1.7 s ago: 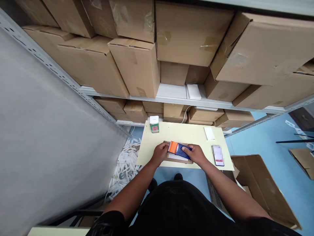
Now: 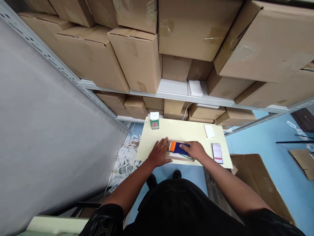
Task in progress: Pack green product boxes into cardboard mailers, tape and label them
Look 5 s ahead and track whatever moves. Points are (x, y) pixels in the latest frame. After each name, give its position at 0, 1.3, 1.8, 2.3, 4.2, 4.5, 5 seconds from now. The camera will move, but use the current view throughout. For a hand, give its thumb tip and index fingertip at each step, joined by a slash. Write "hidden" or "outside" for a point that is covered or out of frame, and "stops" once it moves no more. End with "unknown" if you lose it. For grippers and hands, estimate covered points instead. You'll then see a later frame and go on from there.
small brown cardboard mailer box: (179, 152) (182, 143) (183, 143) (182, 143) (179, 144) (178, 148) (177, 150)
orange and blue tape dispenser: (180, 148) (211, 144) (206, 146) (206, 164) (201, 146) stops
left hand: (171, 161)/(170, 141) (172, 151)/(171, 137) (173, 152)/(172, 136) (173, 153)/(171, 136) (167, 149)/(165, 148) (164, 149)/(164, 151) (167, 158)/(165, 149)
right hand: (180, 144)/(183, 145) (210, 140)/(217, 148) (202, 142)/(209, 146) (205, 155)/(208, 162) (194, 148)/(192, 149) (193, 154)/(192, 151) (186, 150)/(189, 148)

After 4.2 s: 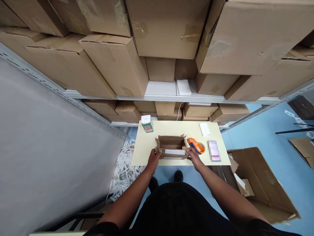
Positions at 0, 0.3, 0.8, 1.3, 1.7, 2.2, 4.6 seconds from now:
small brown cardboard mailer box: (172, 147) (171, 151) (171, 153) (173, 153) (166, 155) (124, 228) outside
left hand: (161, 153)/(159, 152) (158, 153)/(158, 155) (162, 162)/(159, 153) (162, 157)/(159, 152) (154, 178)/(151, 169) outside unknown
right hand: (188, 149)/(187, 150) (187, 156)/(187, 153) (181, 152)/(184, 150) (188, 149)/(186, 151) (180, 146)/(181, 149) (138, 200)/(143, 197) outside

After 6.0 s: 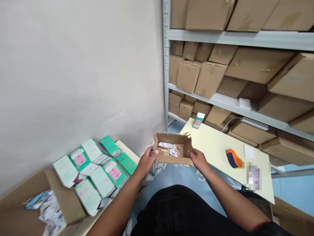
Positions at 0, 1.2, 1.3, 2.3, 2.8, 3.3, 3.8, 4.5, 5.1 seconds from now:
small brown cardboard mailer box: (173, 149) (210, 120) (212, 119) (226, 103) (226, 103) (226, 103) (229, 110) (231, 117) (221, 125)
green and white product box: (199, 121) (197, 120) (197, 119) (206, 126) (206, 136) (212, 139) (209, 141) (210, 142) (191, 142)
small crumpled paper wad: (171, 149) (204, 134) (206, 133) (212, 125) hidden hidden hidden hidden hidden
left hand: (157, 150)/(158, 147) (198, 115)/(196, 113) (202, 114)/(199, 111) (202, 112)/(199, 111) (202, 124)/(202, 121) (205, 128)/(207, 125) (205, 132)/(206, 127) (208, 132)/(205, 133) (192, 143)/(186, 143)

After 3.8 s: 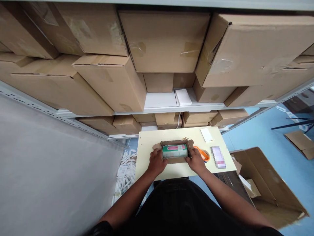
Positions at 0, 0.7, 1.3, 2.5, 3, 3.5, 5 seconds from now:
small brown cardboard mailer box: (175, 152) (183, 156) outside hidden hidden hidden hidden
green and white product box: (175, 151) (178, 151) (160, 198) outside outside outside outside
left hand: (165, 160)/(163, 149) (168, 156)/(166, 154) (153, 225)/(148, 215) unknown
right hand: (188, 157)/(188, 151) (190, 152)/(190, 153) (174, 171)/(177, 175) outside outside outside outside

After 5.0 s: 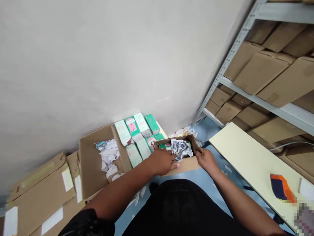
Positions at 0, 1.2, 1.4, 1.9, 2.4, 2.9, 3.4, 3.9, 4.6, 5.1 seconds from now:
small brown cardboard mailer box: (178, 154) (257, 140) (259, 142) (260, 146) (264, 148) (267, 145) (264, 145) (263, 146) (270, 144) (269, 143)
orange and blue tape dispenser: (282, 188) (282, 188) (282, 188) (282, 188) (282, 188) (282, 188) (282, 188) (277, 180) (285, 153) (274, 147)
green and white product box: (167, 147) (249, 135) (252, 137) (256, 140) hidden hidden hidden hidden hidden hidden
large crumpled printed paper wad: (181, 149) (265, 142) (264, 142) (266, 146) (266, 146) (266, 146) hidden hidden hidden hidden
left hand: (178, 167)/(175, 161) (243, 134)/(244, 130) (247, 135)/(249, 132) (252, 139)/(250, 136) (254, 142)/(255, 142) (256, 138)/(257, 138) (257, 139)/(256, 140) (253, 141)/(255, 142) (269, 138)/(264, 142) (272, 135)/(267, 138)
right hand: (196, 151)/(194, 155) (277, 153)/(265, 155) (265, 152)/(265, 158) (272, 157)/(268, 162) (268, 164)/(269, 155) (273, 157)/(268, 156) (270, 154)/(275, 157) (277, 180)/(278, 183) (297, 150)/(297, 160) (281, 141)/(285, 152)

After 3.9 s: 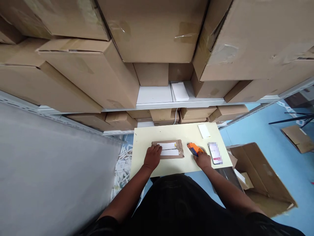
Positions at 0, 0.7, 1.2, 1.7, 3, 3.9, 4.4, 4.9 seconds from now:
orange and blue tape dispenser: (196, 150) (180, 145) (172, 146) (174, 145) (170, 149) (198, 147) (195, 147) (192, 147)
left hand: (159, 151)/(161, 148) (162, 144)/(163, 149) (160, 142)/(162, 145) (147, 143)/(149, 147) (165, 159)/(159, 142) (165, 159)/(159, 142) (165, 159)/(159, 142) (160, 159)/(149, 145)
right hand: (195, 155)/(197, 154) (181, 143)/(188, 149) (169, 143)/(178, 148) (170, 143)/(180, 146) (166, 146)/(174, 148) (193, 145)/(202, 148) unknown

